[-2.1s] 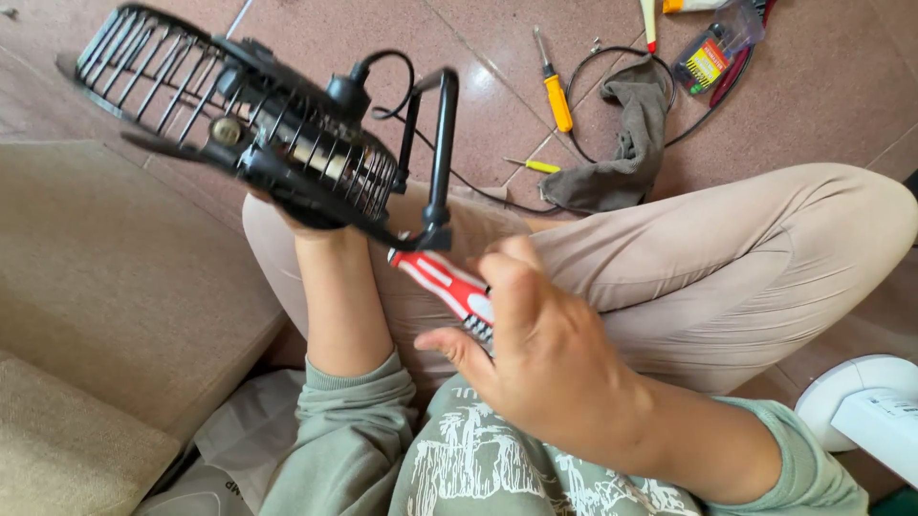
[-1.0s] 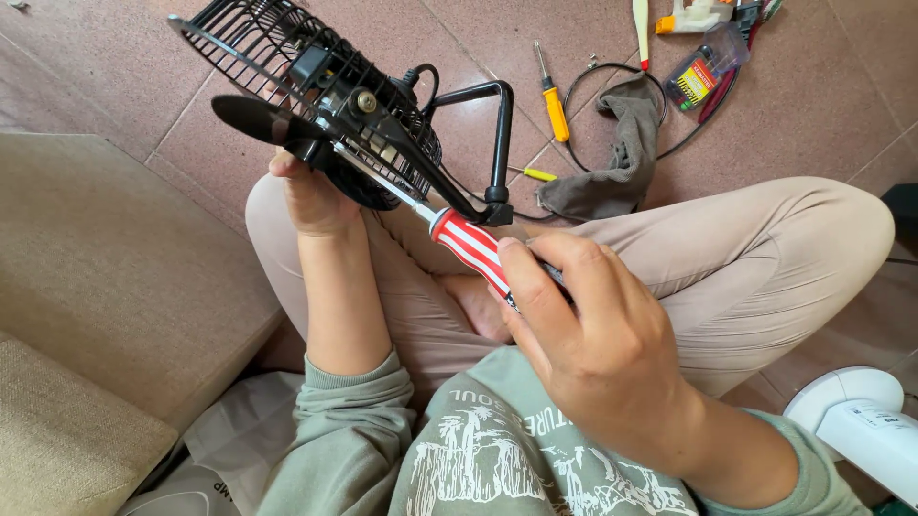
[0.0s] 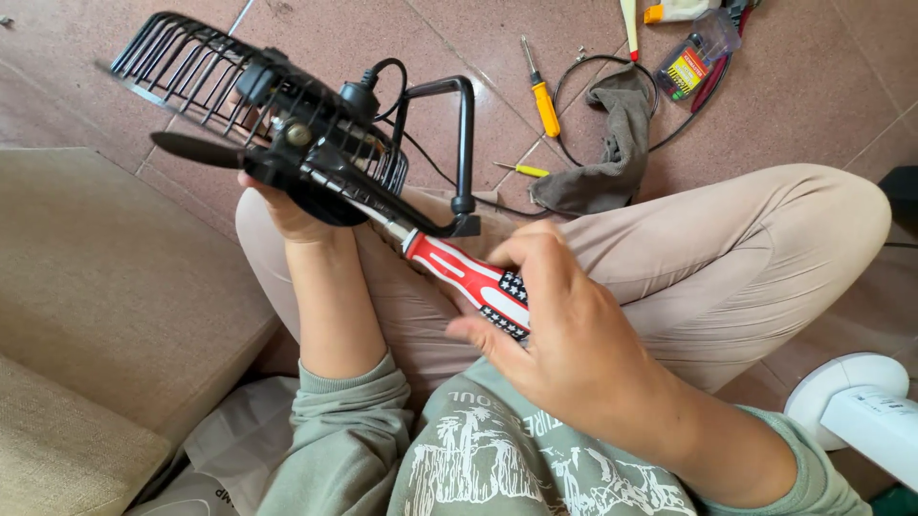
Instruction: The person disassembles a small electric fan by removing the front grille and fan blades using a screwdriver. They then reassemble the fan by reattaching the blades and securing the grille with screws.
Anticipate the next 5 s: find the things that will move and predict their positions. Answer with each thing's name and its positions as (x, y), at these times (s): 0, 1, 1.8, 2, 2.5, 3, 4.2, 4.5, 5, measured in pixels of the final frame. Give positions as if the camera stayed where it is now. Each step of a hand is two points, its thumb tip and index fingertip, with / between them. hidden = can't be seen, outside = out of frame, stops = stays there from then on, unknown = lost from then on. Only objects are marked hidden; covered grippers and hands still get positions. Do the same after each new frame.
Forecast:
small black electric fan: (280, 126) (330, 101) (262, 90) (235, 85) (257, 99) (185, 85) (205, 87) (205, 85) (215, 72)
red and white flag-pattern screwdriver: (423, 249) (449, 220) (375, 219) (365, 217) (436, 235) (381, 214) (365, 202) (344, 186) (378, 209)
left hand: (242, 182)/(272, 99) (280, 163)/(279, 71) (210, 140)/(271, 75) (211, 151)/(267, 74) (214, 144)/(255, 73) (191, 140)/(236, 63) (200, 143)/(233, 65) (200, 144)/(235, 62) (212, 140)/(236, 69)
right hand: (458, 323)/(501, 258) (480, 273)/(502, 232) (422, 281)/(440, 226) (394, 294)/(430, 255) (474, 272)/(477, 241) (393, 217)/(401, 160) (408, 166)/(390, 134) (386, 165)/(393, 133) (425, 195)/(439, 151)

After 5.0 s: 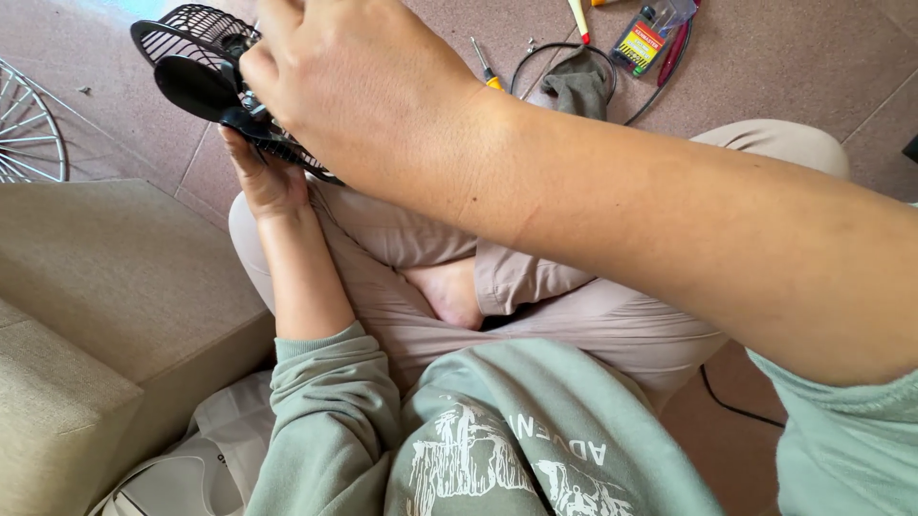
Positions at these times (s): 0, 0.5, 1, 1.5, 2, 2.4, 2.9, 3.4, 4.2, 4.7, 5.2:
small black electric fan: (222, 86) (234, 82) (247, 82) (257, 89) (270, 88) (257, 86) (258, 88) (243, 85) (252, 89) (275, 86) (274, 86)
red and white flag-pattern screwdriver: (261, 110) (266, 99) (281, 104) (330, 118) (342, 118) (320, 109) (332, 123) (316, 137) (305, 120) (348, 131) (360, 126)
left hand: (217, 134)/(244, 87) (221, 132)/(245, 89) (224, 128)/(235, 84) (236, 136)/(230, 79) (242, 131)/(234, 76) (235, 131)/(229, 77) (232, 135)/(228, 82) (221, 137)/(245, 94) (230, 137)/(223, 83) (249, 130)/(234, 77) (253, 131)/(240, 81)
right hand: (303, 103)/(302, 63) (321, 108)/(334, 85) (339, 123)/(341, 99) (327, 130)/(383, 89) (367, 133)/(390, 119) (374, 145)/(377, 112) (398, 148)/(386, 121) (353, 177)/(365, 132) (372, 154)/(373, 130) (414, 165)/(401, 134) (395, 153)/(415, 114)

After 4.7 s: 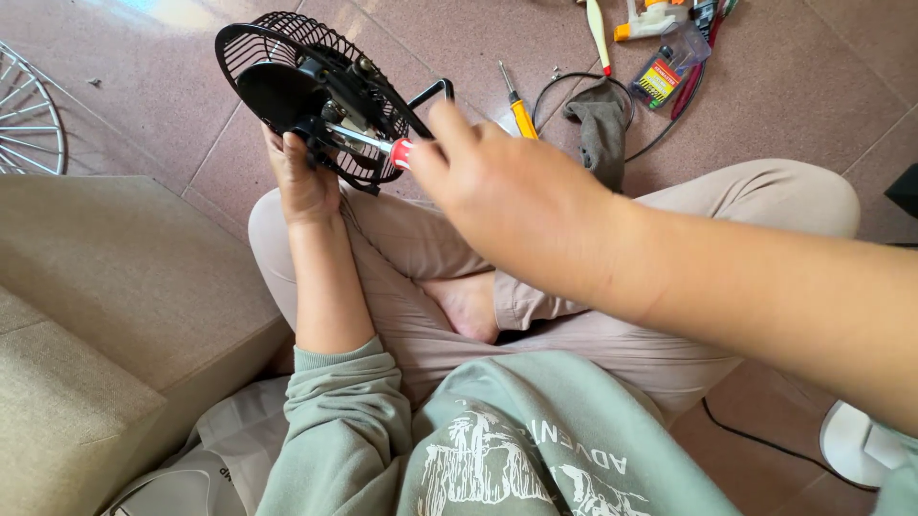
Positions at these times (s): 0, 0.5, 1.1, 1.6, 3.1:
small black electric fan: (313, 97) (312, 98) (334, 100) (329, 103) (360, 72)
red and white flag-pattern screwdriver: (400, 152) (409, 147) (423, 148) (425, 151) hidden
left hand: (285, 139)/(270, 86) (290, 141)/(276, 89) (305, 140)/(287, 87) (295, 141)/(297, 97) (283, 121)/(310, 92)
right hand: (461, 189)/(450, 159) (441, 175)/(463, 139) (459, 194)/(469, 153) (468, 160)/(492, 159) (416, 93)/(401, 57)

